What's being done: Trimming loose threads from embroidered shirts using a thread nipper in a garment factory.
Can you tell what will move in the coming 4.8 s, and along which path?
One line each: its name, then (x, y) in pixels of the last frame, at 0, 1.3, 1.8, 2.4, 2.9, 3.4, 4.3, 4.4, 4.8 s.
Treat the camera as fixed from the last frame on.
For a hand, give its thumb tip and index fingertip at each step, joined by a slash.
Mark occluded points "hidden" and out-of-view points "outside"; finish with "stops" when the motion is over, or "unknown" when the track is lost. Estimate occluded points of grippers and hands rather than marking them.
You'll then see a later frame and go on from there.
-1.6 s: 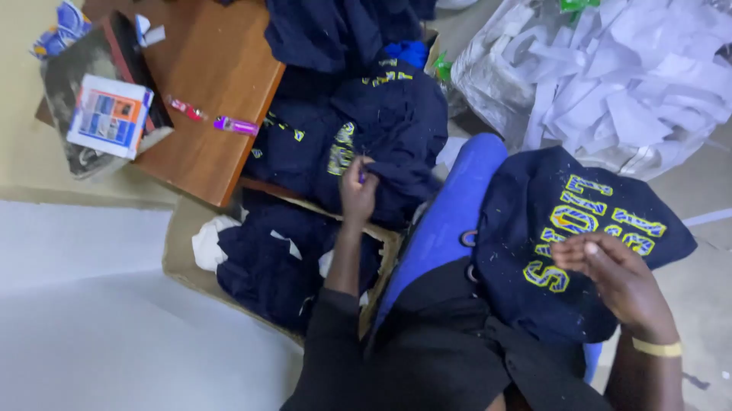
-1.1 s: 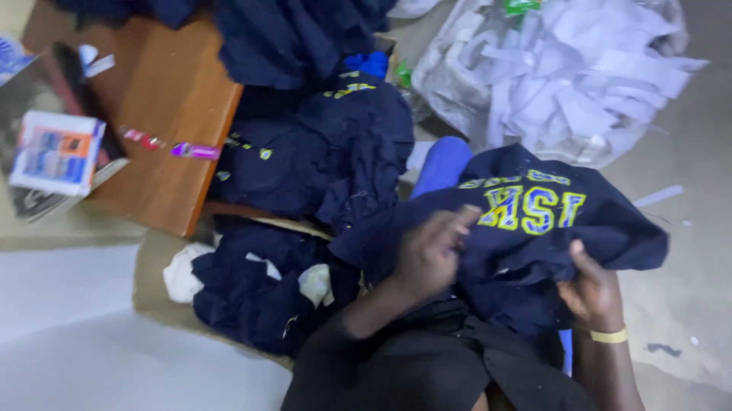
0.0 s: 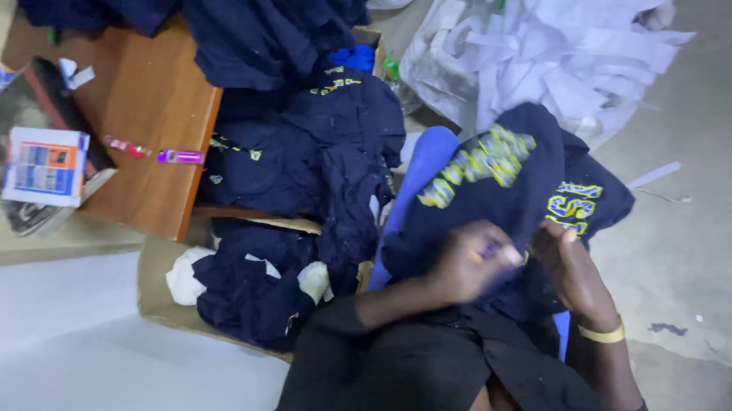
navy shirt with ISK LIONS embroidery: (480, 200) (515, 227) (522, 222) (525, 226) (533, 225) (533, 226) (532, 225) (531, 224) (538, 224)
purple thread nipper: (489, 249) (469, 278) (510, 243) (516, 250) (529, 244) (530, 237) stops
left hand: (517, 254)/(510, 253) (484, 284)/(491, 284) (518, 251)/(520, 221) (520, 259)/(529, 243) (532, 251)/(543, 231) (526, 243)/(540, 226) stops
right hand: (571, 232)/(531, 221) (545, 243)/(551, 219) (557, 240)/(552, 228) (568, 250)/(571, 229) (569, 257)/(574, 235) stops

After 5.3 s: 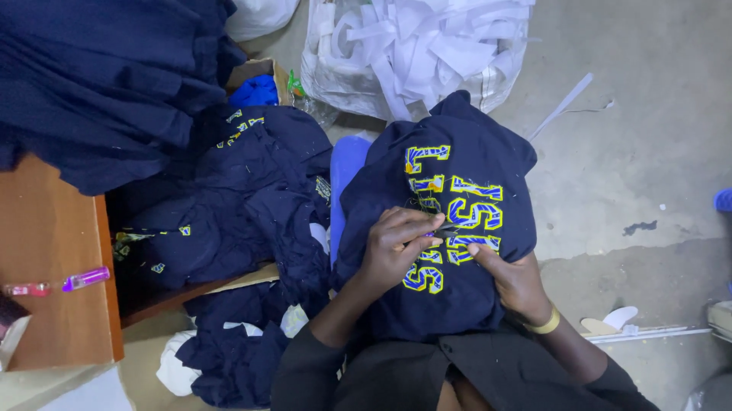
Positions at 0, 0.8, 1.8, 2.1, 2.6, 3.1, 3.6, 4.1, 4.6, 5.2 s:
purple thread nipper: (437, 233) (436, 238) (443, 242) (449, 244) (452, 249) (455, 236) (460, 237) (460, 250) (468, 244) (452, 240)
left hand: (440, 238)/(443, 217) (451, 242)/(449, 219) (458, 245)/(460, 225) (461, 247)/(462, 226) (463, 254)/(466, 232) (457, 243)/(460, 222) (462, 243)/(464, 228) (472, 254)/(471, 232) (470, 247)/(472, 236) (462, 244)/(465, 221)
right hand: (471, 243)/(475, 223) (491, 225)/(488, 205) (490, 235)/(490, 217) (492, 232)/(491, 217) (487, 240)/(485, 224) (485, 242)/(485, 227) (483, 240)/(484, 227) (496, 219)/(498, 237) (494, 225)/(490, 239) (497, 230)/(489, 238)

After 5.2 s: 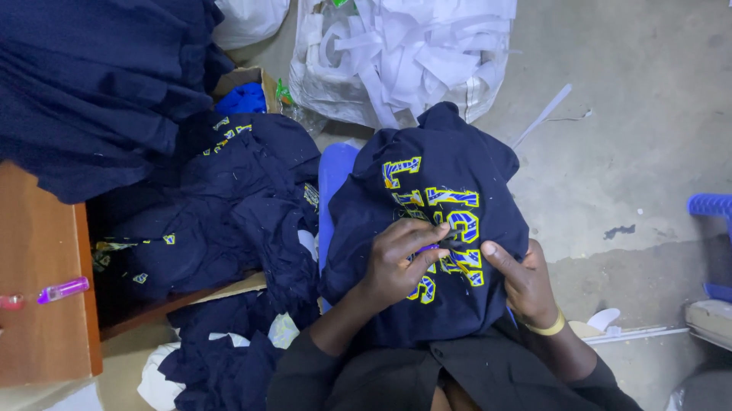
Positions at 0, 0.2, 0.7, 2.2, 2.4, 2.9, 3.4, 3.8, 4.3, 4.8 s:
left hand: (448, 249)/(450, 226) (449, 247)/(451, 227) (442, 242)/(443, 228) (444, 247)/(445, 237) (439, 245)/(441, 235) (440, 244)/(448, 231) (444, 237)/(454, 226) (442, 232)/(451, 229) (445, 257)/(445, 239) (444, 250)/(447, 241)
right hand: (480, 234)/(473, 242) (478, 235)/(470, 239) (476, 246)/(466, 244) (482, 267)/(473, 243) (482, 265)/(474, 241) (479, 243)/(477, 228) (477, 246)/(477, 238) (477, 246)/(476, 236) (492, 236)/(486, 222) (489, 241)/(484, 229)

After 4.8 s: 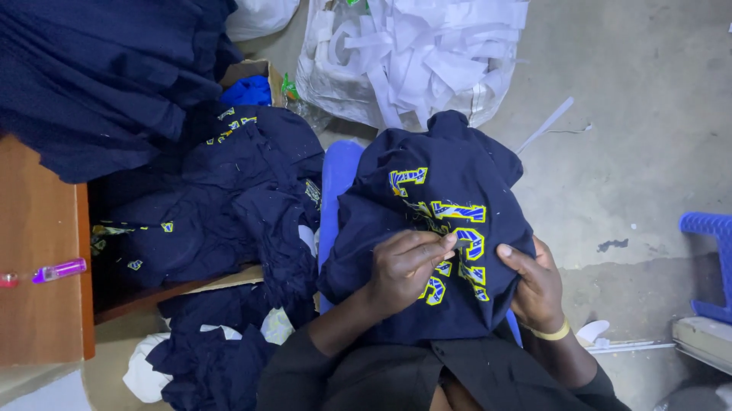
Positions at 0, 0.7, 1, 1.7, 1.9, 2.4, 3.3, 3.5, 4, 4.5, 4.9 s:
purple thread nipper: (447, 248) (445, 244) (444, 245) (432, 237) (432, 241) (434, 243) (435, 248) (429, 242) stops
left hand: (452, 250)/(456, 241) (447, 250)/(450, 234) (446, 249)/(449, 233) (434, 243)/(434, 224) (433, 244)/(435, 225) (436, 246)/(439, 228) (431, 252)/(436, 236) (425, 244)/(430, 228) (433, 244)/(434, 232) (431, 247)/(434, 234) (429, 242)/(428, 230)
right hand: (496, 244)/(492, 231) (484, 273)/(479, 258) (489, 279)/(482, 263) (496, 292)/(492, 240) (503, 288)/(490, 243) (498, 296)/(486, 250) (502, 298)/(486, 242) (505, 296)/(490, 239) (502, 298)/(486, 236) (502, 297)/(487, 254) (499, 295)/(483, 241)

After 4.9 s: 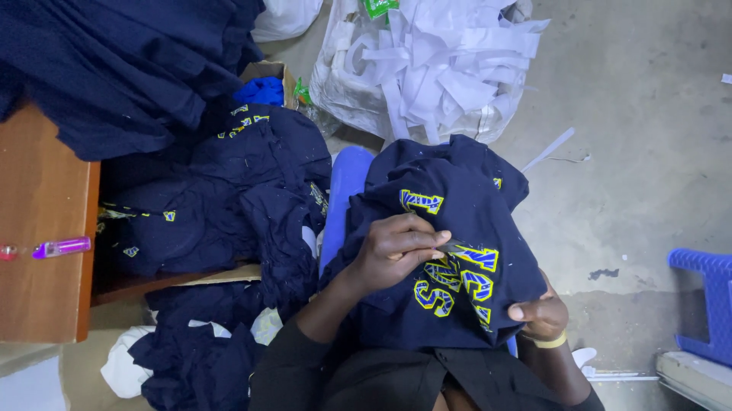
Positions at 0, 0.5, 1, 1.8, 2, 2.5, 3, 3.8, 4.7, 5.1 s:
left hand: (443, 250)/(445, 238) (451, 258)/(456, 235) (454, 257)/(459, 237) (447, 255)/(452, 238) (446, 256)/(452, 239) (443, 257)/(449, 239) (443, 251)/(448, 242) (452, 252)/(457, 230) (459, 250)/(460, 232) (461, 247)/(464, 229)
right hand: (507, 308)/(494, 255) (490, 304)/(498, 301) (504, 306)/(492, 269) (494, 304)/(497, 304) (493, 306)/(491, 300) (493, 308)/(488, 300) (488, 310)/(513, 309) (497, 292)/(487, 277) (485, 283)/(496, 291) (492, 291)/(503, 296)

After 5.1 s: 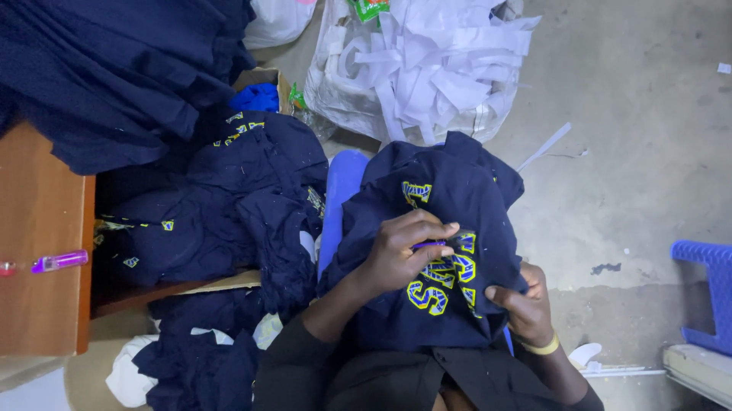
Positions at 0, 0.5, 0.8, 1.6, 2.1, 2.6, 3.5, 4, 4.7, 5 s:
purple thread nipper: (443, 242) (443, 242) (445, 243) (445, 242) (420, 219) (437, 240) (441, 254) stops
left hand: (453, 248)/(455, 229) (454, 248)/(456, 230) (451, 245)/(455, 232) (448, 244)/(454, 232) (435, 224)/(433, 205) (448, 245)/(447, 225) (454, 252)/(454, 234) (450, 254)/(445, 231) stops
right hand: (486, 290)/(497, 295) (490, 293)/(509, 299) (490, 294)/(482, 280) (489, 293)/(495, 295) (495, 222)/(475, 229) (482, 262)/(474, 220) (494, 289)/(481, 243) (486, 295)/(477, 253) (479, 294)/(477, 259) (472, 295)/(471, 263)

